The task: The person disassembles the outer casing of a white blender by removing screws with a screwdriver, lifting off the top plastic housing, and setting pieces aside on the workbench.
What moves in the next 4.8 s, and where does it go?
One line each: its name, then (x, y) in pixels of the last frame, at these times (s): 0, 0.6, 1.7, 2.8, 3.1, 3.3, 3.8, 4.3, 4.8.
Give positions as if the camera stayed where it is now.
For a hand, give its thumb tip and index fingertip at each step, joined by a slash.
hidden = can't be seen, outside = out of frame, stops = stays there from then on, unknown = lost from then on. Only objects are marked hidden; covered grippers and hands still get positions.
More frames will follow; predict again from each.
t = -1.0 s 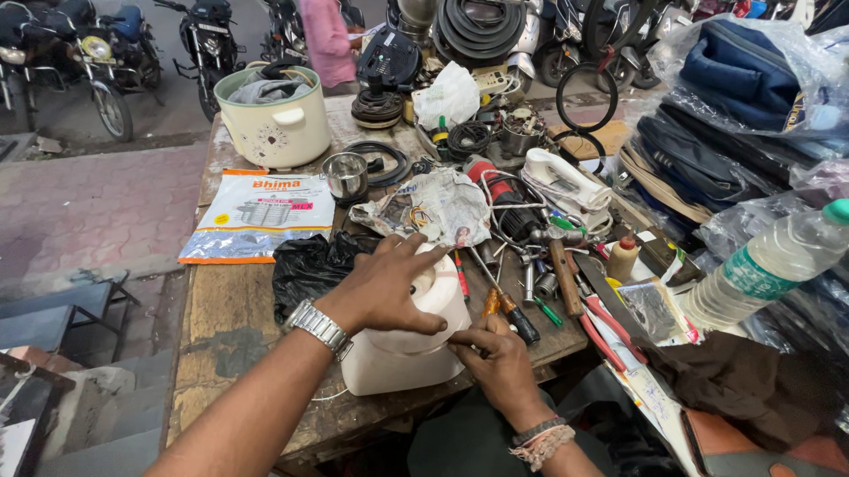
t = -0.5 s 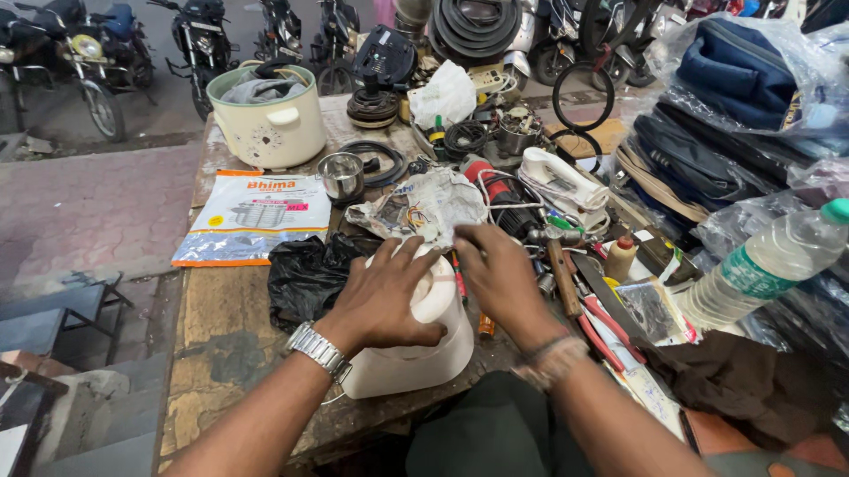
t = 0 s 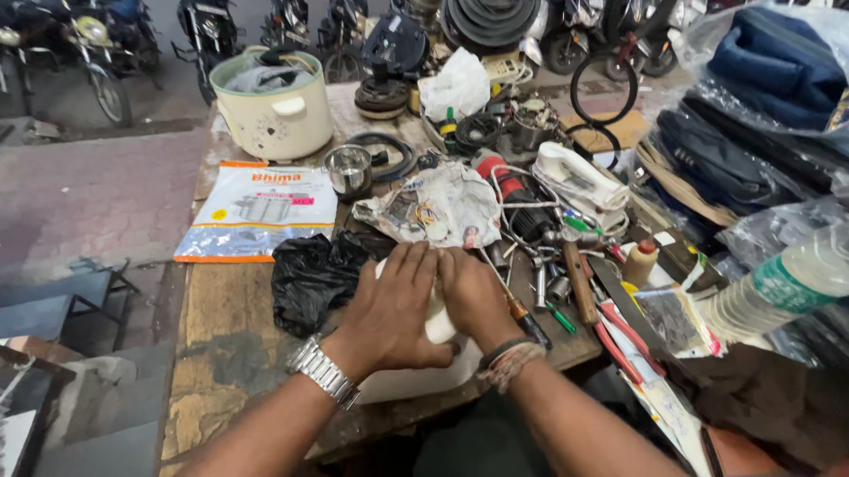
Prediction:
white blender base: (418, 331) (412, 328) (388, 333) (455, 343) (467, 343) (466, 344) (412, 251) (420, 305) (469, 309)
black plastic bag: (316, 278) (316, 278) (316, 278) (316, 278) (316, 278) (316, 278) (288, 252) (261, 227) (257, 250)
left hand: (451, 346)/(426, 246) (387, 272)/(394, 263) (309, 336)/(308, 345) (363, 294)/(381, 299) (398, 300)/(420, 293) (400, 297)/(435, 302) (407, 199)/(418, 209) (436, 280)/(433, 291) (500, 399)/(486, 381)
right hand: (441, 254)/(437, 260) (434, 251)/(436, 266) (414, 359)/(383, 256) (539, 427)/(510, 286) (555, 431)/(543, 289) (550, 421)/(547, 281) (433, 345)/(485, 252) (438, 382)/(488, 293) (511, 376)/(509, 347)

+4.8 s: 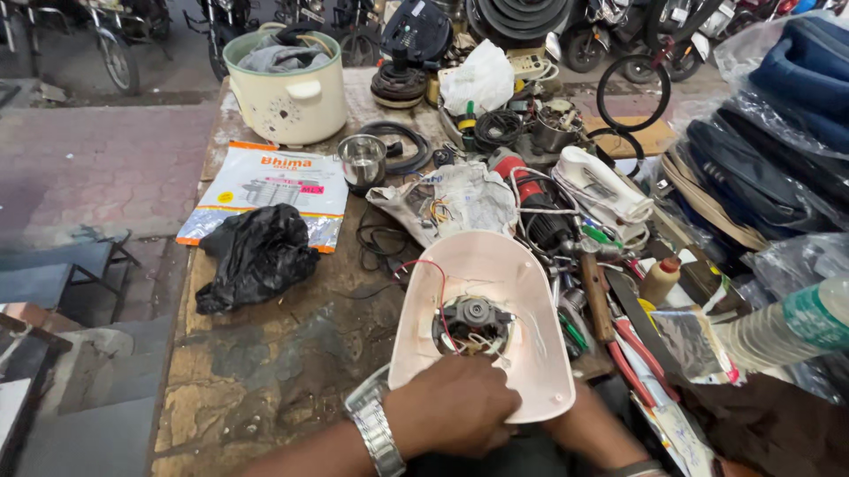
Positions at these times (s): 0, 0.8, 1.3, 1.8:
black plastic bag: (257, 254) (338, 287) (331, 329) (331, 329)
left hand: (512, 438)/(496, 414) (354, 344)/(338, 320) (410, 305)/(432, 322) (411, 303)/(419, 285)
right hand: (520, 401)/(519, 369) (548, 290)/(554, 275) (535, 296)/(538, 272) (527, 289)/(522, 278)

